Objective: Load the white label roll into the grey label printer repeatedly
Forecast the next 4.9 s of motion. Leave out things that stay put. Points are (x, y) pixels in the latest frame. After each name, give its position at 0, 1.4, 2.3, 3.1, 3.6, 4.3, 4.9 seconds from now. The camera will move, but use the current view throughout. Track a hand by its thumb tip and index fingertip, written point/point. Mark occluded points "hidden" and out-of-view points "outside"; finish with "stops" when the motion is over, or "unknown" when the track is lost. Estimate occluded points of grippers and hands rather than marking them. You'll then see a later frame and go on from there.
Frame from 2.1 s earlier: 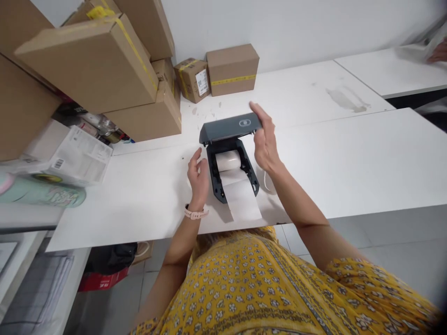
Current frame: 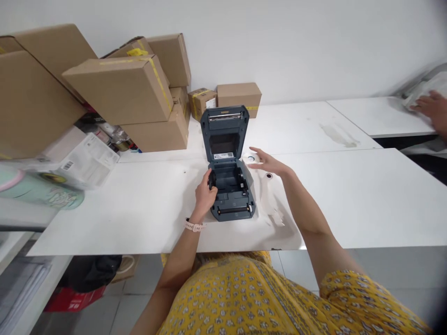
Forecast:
grey label printer: (228, 168) (230, 170) (229, 167) (229, 166) (228, 165) (230, 185) (231, 185)
small narrow white label roll: (268, 178) (230, 194) (227, 189) stops
left hand: (213, 188)/(210, 169) (213, 188)/(213, 170) (213, 188)/(213, 170) (219, 183)/(214, 170) (232, 210)/(208, 190) (235, 224)/(213, 199) (232, 225)/(235, 235)
right hand: (251, 165)/(250, 148) (227, 193)/(219, 191) (233, 212)/(222, 212) (234, 216)/(220, 210) (252, 177)/(242, 166) (247, 203)/(236, 192) (248, 204)/(236, 195)

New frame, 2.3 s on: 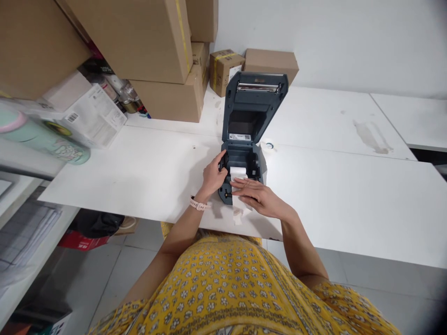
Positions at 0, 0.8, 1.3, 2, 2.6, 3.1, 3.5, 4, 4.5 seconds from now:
grey label printer: (244, 150) (244, 149) (245, 148) (242, 169) stops
left hand: (223, 169)/(225, 150) (229, 165)/(226, 150) (240, 195)/(217, 170) (240, 209)/(221, 180) (238, 210)/(238, 219) (254, 208)/(253, 228) (234, 216)/(233, 223) (229, 204)/(219, 178) (230, 205)/(218, 178)
right hand: (241, 198)/(230, 195) (241, 201)/(228, 193) (277, 164)/(267, 150) (259, 191)/(249, 178) (259, 192)/(249, 181) (259, 191)/(248, 181) (248, 188)/(243, 183) (247, 191)/(244, 182) (240, 186)/(242, 186)

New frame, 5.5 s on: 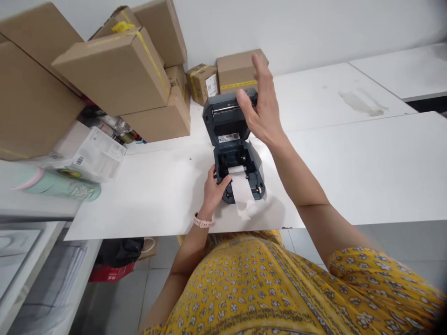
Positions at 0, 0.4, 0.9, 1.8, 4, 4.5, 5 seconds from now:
wide white label roll: (259, 143) (259, 143) (259, 143) (259, 143) (259, 143) (259, 143) (276, 129)
small narrow white label roll: (236, 170) (236, 170) (236, 170) (236, 168) (288, 165) (274, 164) (274, 164)
left hand: (230, 174)/(218, 164) (232, 173)/(219, 161) (231, 173)/(218, 160) (227, 175)/(212, 157) stops
right hand: (240, 95)/(248, 52) (240, 117)/(241, 79) (235, 88)/(240, 47) (232, 162)/(219, 153) (285, 172)/(279, 166) (277, 152)/(274, 133) (271, 132)/(260, 130)

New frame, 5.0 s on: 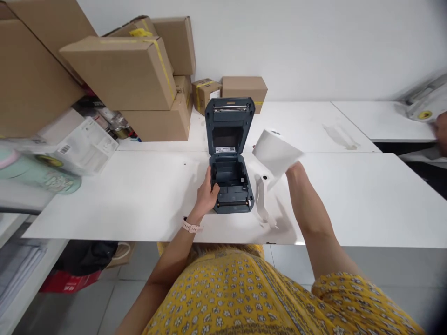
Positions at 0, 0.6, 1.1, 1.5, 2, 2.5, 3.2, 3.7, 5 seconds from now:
grey label printer: (229, 159) (229, 159) (228, 159) (228, 160) (230, 162) (231, 179) (230, 179) (230, 179) (233, 172)
wide white label roll: (269, 148) (228, 173) stops
left hand: (220, 181)/(208, 166) (217, 183)/(208, 166) (216, 183)/(210, 166) (218, 181)/(212, 167) (244, 206)/(241, 189) (230, 236)/(238, 233) (233, 222)/(228, 232) (236, 227)/(232, 235) (205, 171)/(196, 155)
right hand: (264, 150)/(255, 146) (223, 184)/(219, 168) (226, 195)/(220, 189) (248, 86)/(234, 85) (249, 102)/(233, 106) (244, 193)/(229, 183) (246, 201)/(235, 189) (246, 200)/(234, 189) (253, 156)/(262, 121)

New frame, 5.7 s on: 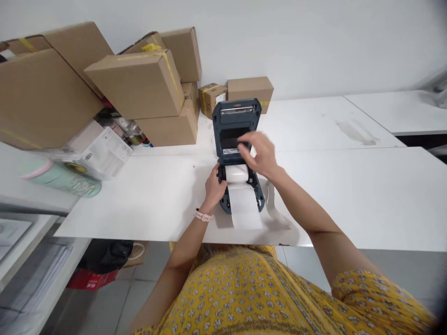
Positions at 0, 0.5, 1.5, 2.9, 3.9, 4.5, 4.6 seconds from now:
wide white label roll: (237, 173) (239, 172) (262, 156) stops
small narrow white label roll: (274, 179) (274, 179) (274, 179) (236, 183) stops
left hand: (225, 182)/(219, 162) (223, 184)/(215, 160) (223, 182)/(219, 161) (222, 183)/(219, 163) (222, 183)/(220, 163) (236, 187)/(220, 172) (236, 192)/(219, 176)
right hand: (239, 145)/(234, 136) (241, 184)/(226, 162) (275, 180)/(271, 166) (234, 188)/(229, 187) (240, 205)/(229, 197) (242, 212)/(231, 202) (246, 209)/(235, 204)

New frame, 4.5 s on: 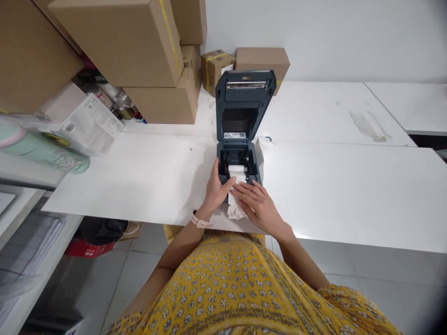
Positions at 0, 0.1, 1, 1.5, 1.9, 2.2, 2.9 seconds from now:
grey label printer: (240, 146) (240, 147) (239, 167) stops
left hand: (234, 176)/(219, 158) (235, 181)/(218, 162) (238, 208)/(215, 179) (214, 200)/(216, 204) (250, 204)/(248, 220) (249, 206)/(245, 221) (213, 198)/(214, 198)
right hand: (239, 202)/(228, 191) (243, 200)/(232, 194) (254, 189)/(244, 179) (256, 191)/(246, 179) (257, 190)/(246, 181) (257, 189)/(244, 179) (242, 188)/(239, 180)

